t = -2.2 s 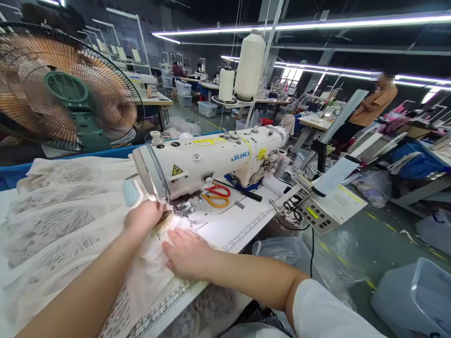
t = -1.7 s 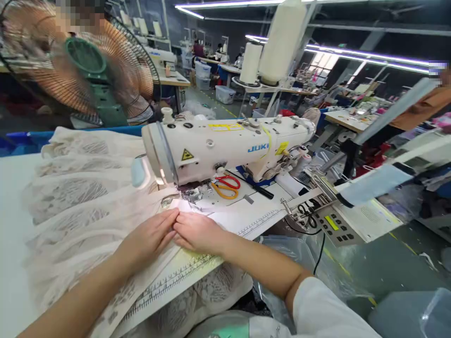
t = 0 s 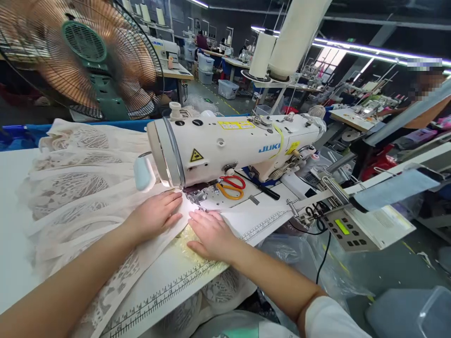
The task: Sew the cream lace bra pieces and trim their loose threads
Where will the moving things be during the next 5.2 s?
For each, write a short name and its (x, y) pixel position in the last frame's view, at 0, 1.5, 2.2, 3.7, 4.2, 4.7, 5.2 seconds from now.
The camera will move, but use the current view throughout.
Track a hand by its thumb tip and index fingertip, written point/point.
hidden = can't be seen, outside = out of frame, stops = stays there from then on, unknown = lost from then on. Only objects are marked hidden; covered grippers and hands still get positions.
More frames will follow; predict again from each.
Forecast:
cream lace bra piece: (95, 263) hidden (90, 215) stops
cream lace bra piece: (222, 289) (220, 295) outside (59, 266) (70, 248) (82, 233) (85, 235)
right hand: (185, 246)/(186, 223) (237, 284)/(234, 272) (244, 329)/(255, 334) (190, 238)/(184, 228) (199, 249)/(195, 236) (182, 246)/(180, 229) (190, 244)/(186, 238)

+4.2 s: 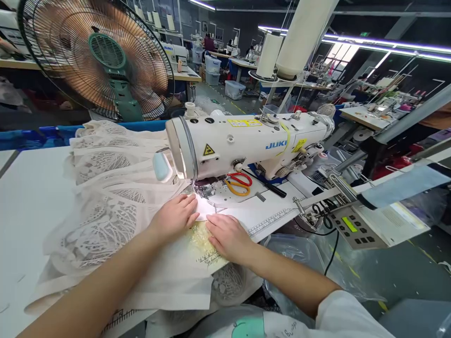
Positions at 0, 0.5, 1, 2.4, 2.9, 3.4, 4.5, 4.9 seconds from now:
cream lace bra piece: (99, 230) (108, 218) (113, 219) (106, 225) (105, 282) (109, 274) (108, 267) (111, 266)
left hand: (197, 213)/(198, 204) (189, 209)/(196, 204) (188, 220)/(195, 212) (124, 241)/(129, 232) unknown
right hand: (208, 239)/(204, 227) (192, 235)/(190, 220) (200, 234)/(195, 228) (206, 265)/(202, 267) (229, 229)/(220, 229) (210, 210)/(205, 211) (201, 238)/(200, 224) (201, 236)/(200, 219)

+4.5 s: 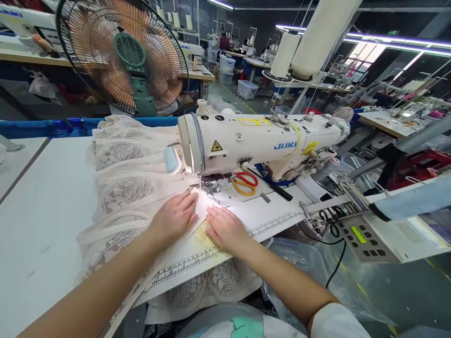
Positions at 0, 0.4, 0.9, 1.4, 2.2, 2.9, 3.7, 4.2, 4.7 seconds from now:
cream lace bra piece: (118, 248) (121, 247) (124, 241) (126, 232) (130, 220) (135, 218) (112, 213) stops
cream lace bra piece: (225, 280) (225, 280) (225, 280) (225, 280) (225, 280) (225, 280) (219, 295) (187, 316) (99, 231)
left hand: (196, 212)/(197, 204) (202, 206)/(200, 198) (203, 202)/(202, 196) (201, 197)/(201, 192) (199, 199)/(204, 200) (162, 237)/(153, 245) (151, 280)/(162, 254) (173, 320)/(191, 298) (64, 236)/(68, 220)
right hand: (204, 232)/(204, 218) (204, 229)/(204, 213) (205, 228)/(205, 212) (204, 228)/(206, 210) (205, 226)/(207, 210) (224, 288)/(221, 286) (243, 280)/(244, 286) (245, 269)/(236, 253) (198, 207)/(197, 210)

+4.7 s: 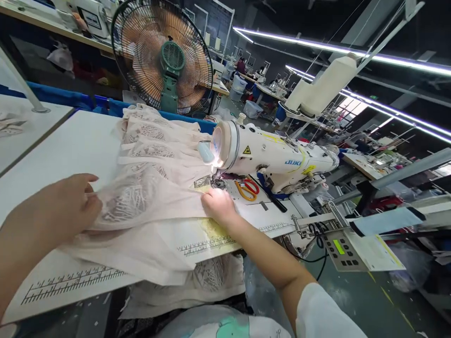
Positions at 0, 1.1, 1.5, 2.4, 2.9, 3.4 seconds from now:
cream lace bra piece: (130, 199) (154, 184) (157, 181) (160, 181) (171, 176) (173, 175)
left hand: (95, 197)/(96, 185) (212, 197)/(211, 193) (210, 197)/(211, 194) (207, 193)/(211, 191) (201, 205)/(210, 200) (194, 197)/(208, 201)
right hand: (207, 200)/(205, 203) (217, 219)/(213, 212) (217, 221)/(212, 214) (214, 219)/(209, 213) (213, 215)/(208, 208) (221, 212)/(214, 209)

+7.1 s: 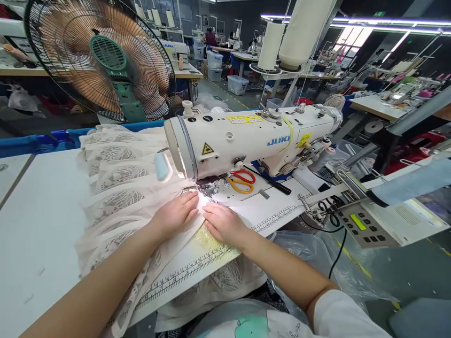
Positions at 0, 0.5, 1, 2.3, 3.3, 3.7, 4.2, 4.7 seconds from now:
cream lace bra piece: (116, 253) (115, 251) (114, 243) (117, 230) (114, 228) (98, 227) (98, 236) (98, 236)
cream lace bra piece: (225, 279) (225, 279) (225, 279) (225, 279) (228, 283) (229, 284) (224, 329) (223, 292)
left hand: (197, 209)/(198, 200) (196, 207)/(198, 200) (196, 205)/(197, 206) (186, 202)/(199, 199) (141, 245)/(141, 243) (132, 257)/(136, 233) outside/(208, 293) (187, 323)/(208, 274)

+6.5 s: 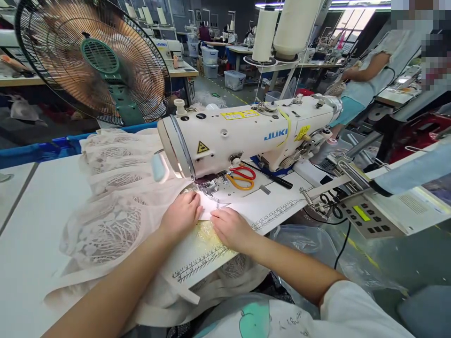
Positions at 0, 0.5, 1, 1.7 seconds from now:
cream lace bra piece: (109, 233) (109, 225) (108, 226) (114, 223)
left hand: (201, 206)/(201, 200) (201, 205)/(203, 197) (200, 204)/(202, 198) (200, 221)/(208, 210)

